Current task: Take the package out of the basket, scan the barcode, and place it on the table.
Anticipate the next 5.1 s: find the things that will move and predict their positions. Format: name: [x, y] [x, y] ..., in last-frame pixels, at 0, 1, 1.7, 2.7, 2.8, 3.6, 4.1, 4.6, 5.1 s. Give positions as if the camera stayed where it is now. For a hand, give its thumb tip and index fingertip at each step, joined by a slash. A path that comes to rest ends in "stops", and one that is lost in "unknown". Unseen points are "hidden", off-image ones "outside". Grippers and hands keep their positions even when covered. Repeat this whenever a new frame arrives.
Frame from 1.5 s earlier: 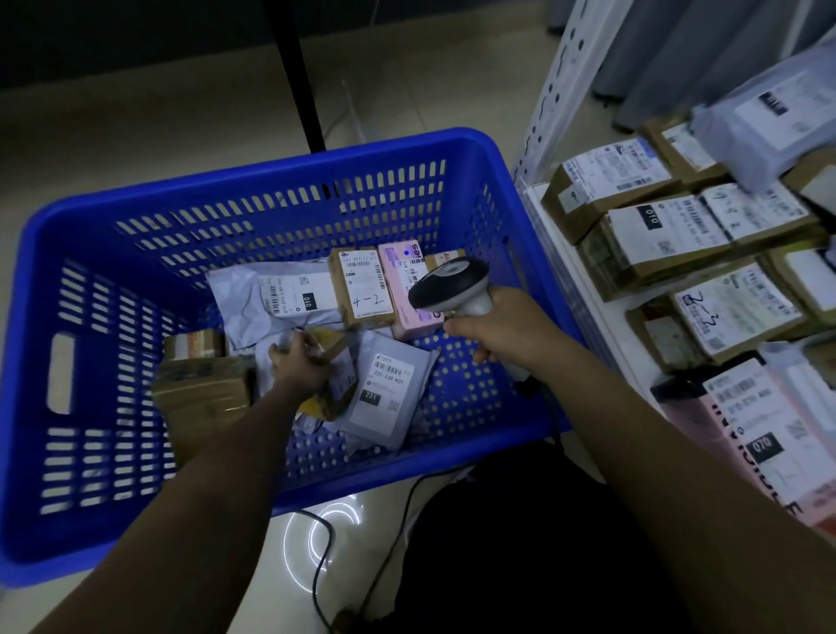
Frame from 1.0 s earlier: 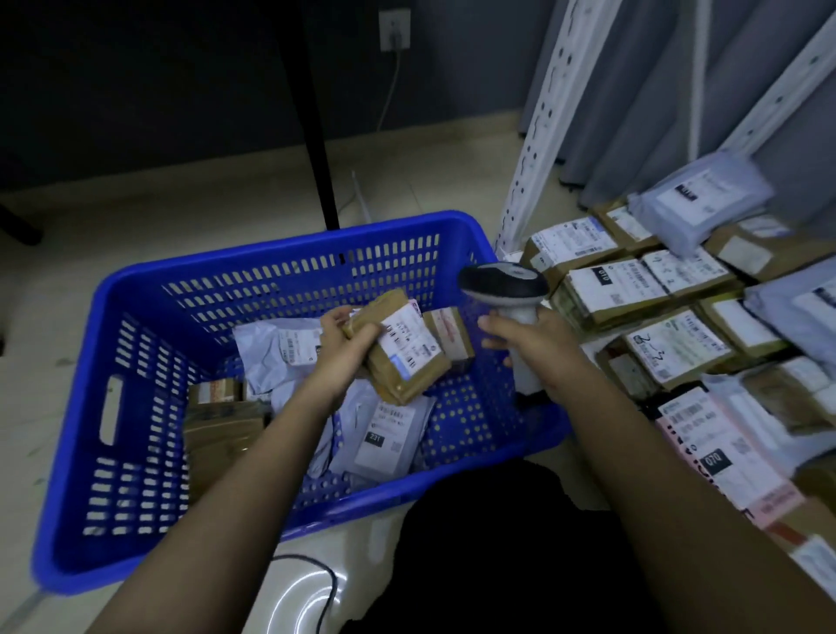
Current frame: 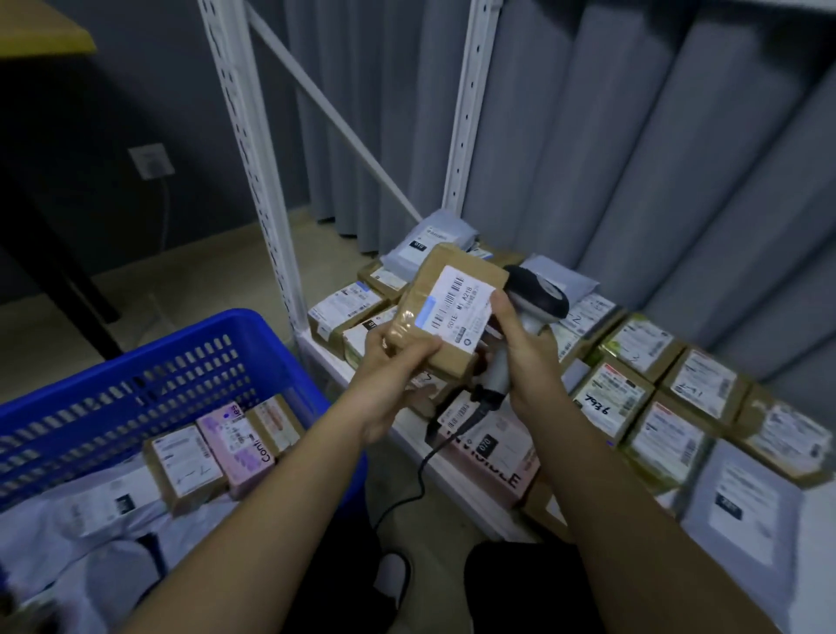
handheld barcode scanner: [522, 320] [516, 362] outside outside outside [804, 483] [521, 369] [177, 440] [210, 439]
small brown box with blue-marked label: [447, 311] [389, 339] [619, 368] [759, 478] [761, 476] [774, 463] stops
left hand: [437, 343]/[408, 322] [377, 355]/[354, 316] [632, 386]/[597, 354] [766, 506]/[782, 504] [765, 499]/[784, 504] [723, 453]/[734, 425] [392, 390]/[405, 373] [81, 552]/[97, 534] [183, 550]/[176, 543]
right hand: [490, 289]/[498, 300] [482, 389]/[504, 397] [793, 508]/[813, 542] [828, 506]/[826, 505] [828, 504]/[831, 506] [784, 464]/[792, 464] [484, 377]/[490, 383] [146, 462]/[162, 456] [199, 455]/[205, 453]

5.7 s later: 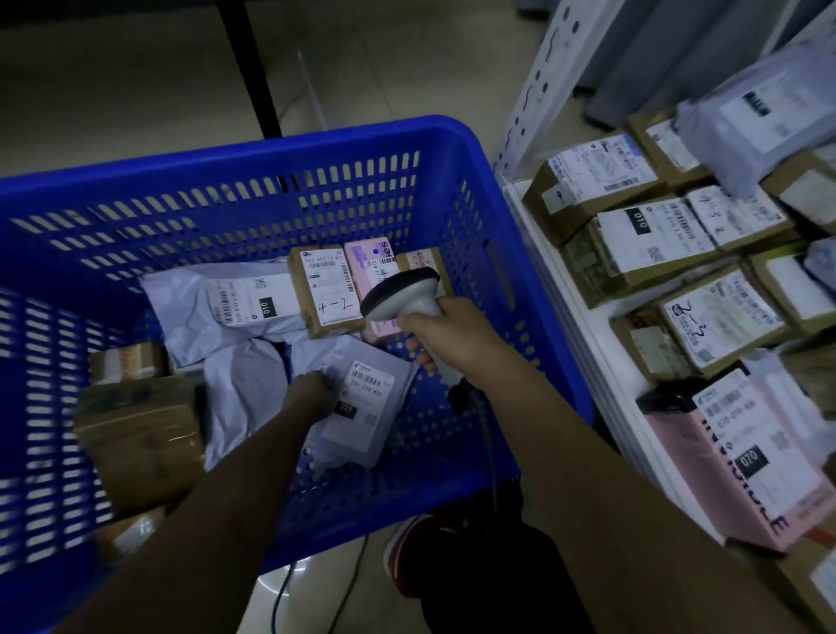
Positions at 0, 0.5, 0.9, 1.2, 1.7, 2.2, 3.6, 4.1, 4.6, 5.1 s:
handheld barcode scanner: [413, 310] [493, 300] [804, 362] outside outside hidden outside outside outside hidden
flat gray mailer labeled 231: [359, 400] [355, 361] [435, 279] [462, 264] [689, 254] hidden outside outside outside outside
left hand: [337, 379]/[326, 388] [332, 351]/[330, 358] [391, 297]/[390, 275] [400, 286]/[401, 241] [583, 285]/[551, 190] unknown
right hand: [402, 321]/[404, 331] [472, 298]/[481, 288] [683, 385]/[725, 403] outside outside unknown

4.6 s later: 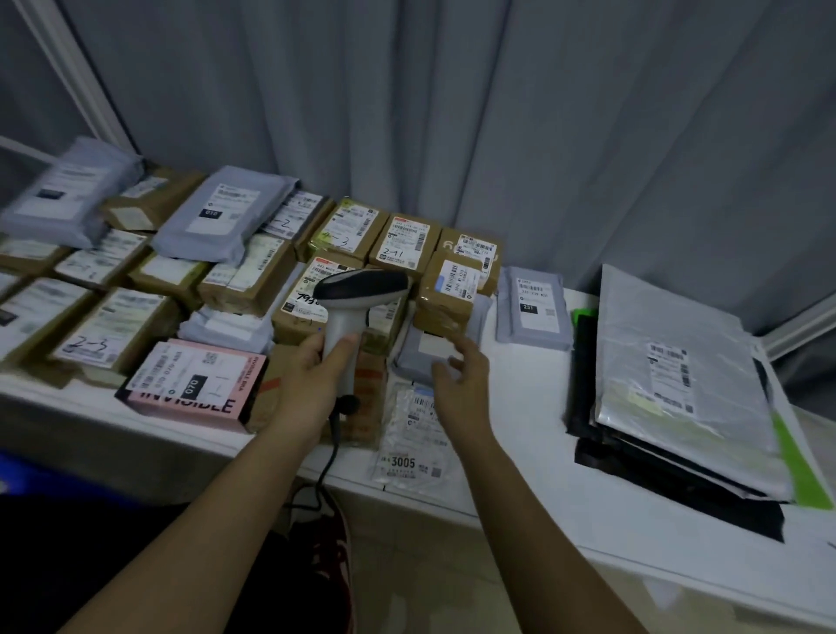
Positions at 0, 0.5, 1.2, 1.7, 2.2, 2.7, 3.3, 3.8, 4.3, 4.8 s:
handheld barcode scanner: [351, 316] [64, 274] outside outside outside outside outside outside outside outside
left hand: [350, 331]/[358, 331] [60, 330]/[85, 276] outside outside outside outside outside unknown
right hand: [439, 359]/[446, 331] [73, 297]/[57, 301] outside outside outside outside outside outside outside outside

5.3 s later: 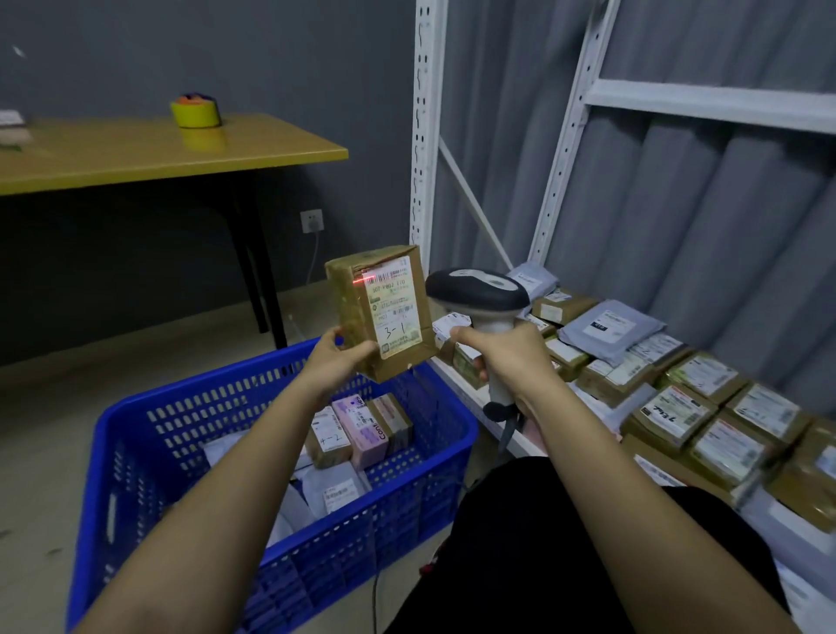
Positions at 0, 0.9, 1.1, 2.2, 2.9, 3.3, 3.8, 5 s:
handheld barcode scanner: [486, 316] [744, 321] outside [834, 566] [804, 512] [782, 494] [703, 367] [320, 424]
brown taped box marked 3-1: [383, 311] [582, 272] [725, 332] outside outside outside stops
left hand: [383, 345]/[353, 327] [578, 304]/[558, 303] [707, 358]/[688, 357] outside [817, 531]/[819, 532] [799, 512]/[799, 509] [712, 381]/[716, 366] [221, 522]/[227, 522]
right hand: [453, 329]/[467, 334] [719, 312]/[717, 319] outside [816, 616]/outside outside outside [696, 397]/[685, 380] [303, 427]/[308, 432]

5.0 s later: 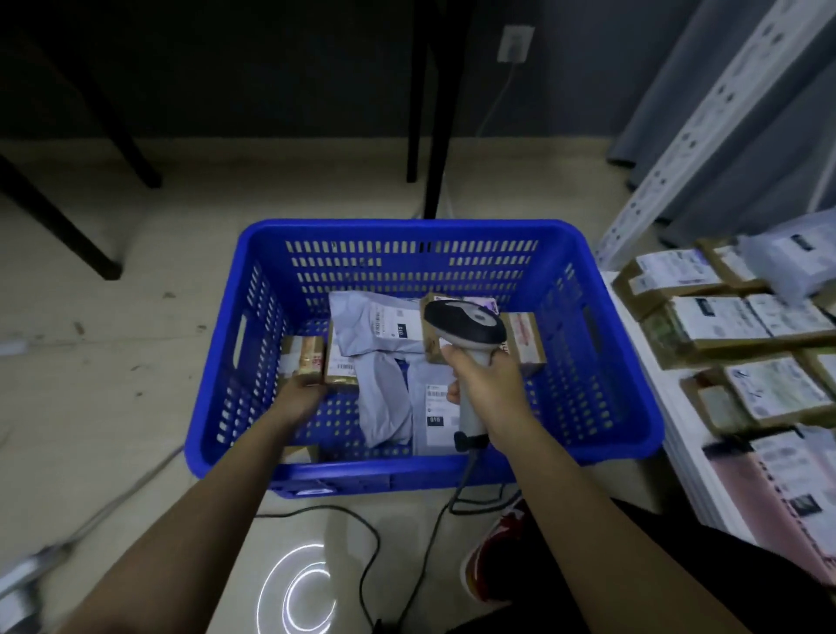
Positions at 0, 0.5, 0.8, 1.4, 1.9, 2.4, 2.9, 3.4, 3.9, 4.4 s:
handheld barcode scanner: [469, 350] [409, 339] [400, 343] [426, 343] [547, 311] outside outside outside outside outside
small brown box with red-cornered label: [300, 455] [303, 447] [305, 435] [315, 413] [406, 289] [717, 308] outside outside outside outside
left hand: [330, 389]/[335, 389] [312, 454]/[320, 431] [305, 418]/[303, 415] [321, 410]/[316, 380] [395, 322]/[363, 306] [632, 318]/[603, 302] [833, 316]/[798, 269] outside/[829, 282] outside outside
right hand: [447, 347]/[450, 352] [391, 340]/[395, 351] [383, 344]/[386, 352] [407, 342]/[410, 351] [521, 301]/[527, 299] [760, 252]/[801, 238] outside outside outside outside

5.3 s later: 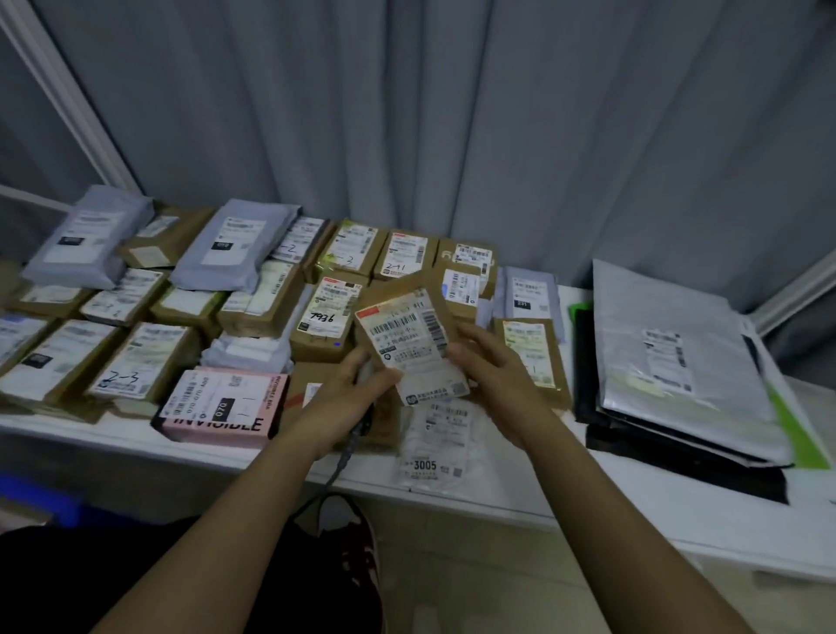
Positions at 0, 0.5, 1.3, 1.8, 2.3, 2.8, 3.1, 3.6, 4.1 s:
handheld barcode scanner: [362, 408] [392, 344] [395, 361] [364, 348] outside outside outside outside outside
small brown box with red-cornered label: [411, 342] [549, 480] [524, 456] [530, 477] [530, 477] hidden hidden hidden hidden
left hand: [400, 363]/[399, 344] [410, 366]/[418, 353] [414, 386]/[425, 374] [384, 397]/[399, 387] outside outside outside outside outside
right hand: [447, 342]/[442, 325] [581, 494]/[554, 498] [521, 499]/[552, 474] [437, 422]/[434, 403] outside outside outside outside outside

